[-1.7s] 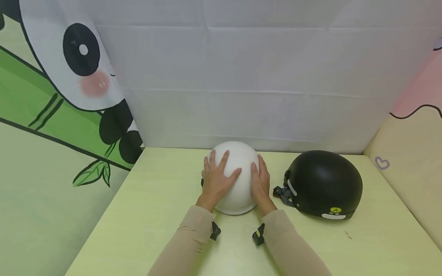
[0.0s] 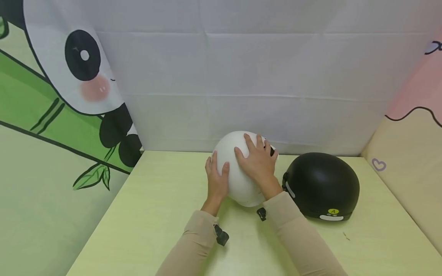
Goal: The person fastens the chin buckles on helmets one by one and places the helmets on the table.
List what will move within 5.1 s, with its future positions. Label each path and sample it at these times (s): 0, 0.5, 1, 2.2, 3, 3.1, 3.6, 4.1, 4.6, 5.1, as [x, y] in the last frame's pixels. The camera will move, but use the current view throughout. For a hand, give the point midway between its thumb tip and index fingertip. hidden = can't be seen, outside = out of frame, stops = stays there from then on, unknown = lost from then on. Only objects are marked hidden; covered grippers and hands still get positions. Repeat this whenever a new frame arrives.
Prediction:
white helmet with chin strap: [243, 169] [241, 168] [238, 168] stops
left hand: [215, 156] [212, 157] [209, 156] [218, 145] [218, 153] [218, 154] [214, 156] stops

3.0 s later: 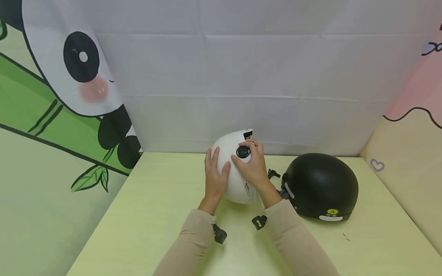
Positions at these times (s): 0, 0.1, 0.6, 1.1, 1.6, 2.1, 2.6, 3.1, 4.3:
left hand: [217, 154] [217, 154] [213, 157] [211, 158] [212, 159] [212, 158] [216, 154] [216, 155] [227, 154]
right hand: [230, 151] [229, 151] [225, 151] [223, 151] [220, 153] [222, 151] [231, 146] [249, 149] [252, 167]

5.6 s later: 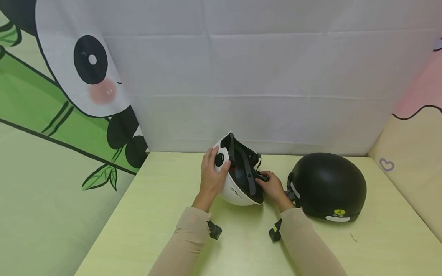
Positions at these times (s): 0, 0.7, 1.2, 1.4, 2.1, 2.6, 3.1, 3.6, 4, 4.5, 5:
white helmet with chin strap: [239, 171] [242, 172] [243, 177] [242, 178] [238, 182] [236, 183] [237, 185] stops
left hand: [218, 153] [213, 159] [211, 167] [208, 167] [202, 175] [201, 178] [201, 177] [204, 175] [212, 176] [213, 178] [215, 180]
right hand: [252, 175] [259, 172] [264, 173] [263, 173] [261, 173] [259, 176] stops

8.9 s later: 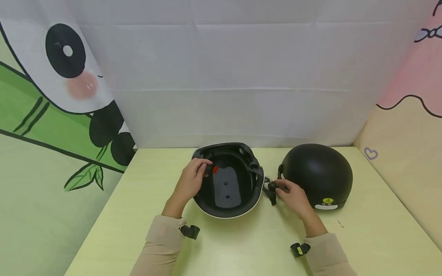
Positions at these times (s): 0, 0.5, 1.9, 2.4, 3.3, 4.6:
right hand: [269, 185] [268, 193] [268, 198] [267, 199] [264, 196] [264, 193]

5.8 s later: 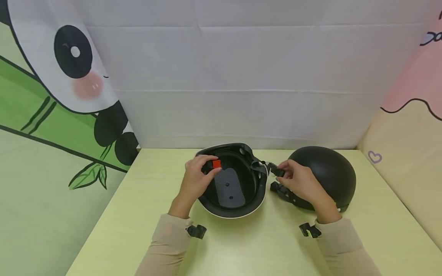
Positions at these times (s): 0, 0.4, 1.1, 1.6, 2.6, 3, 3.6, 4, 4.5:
left hand: [213, 164] [216, 163] [223, 166] [225, 168] [225, 170] [225, 170] [225, 171] [223, 169] [219, 170]
right hand: [271, 174] [265, 169] [246, 166] [235, 168] [230, 171] [229, 171] [229, 171] [232, 170] [240, 164]

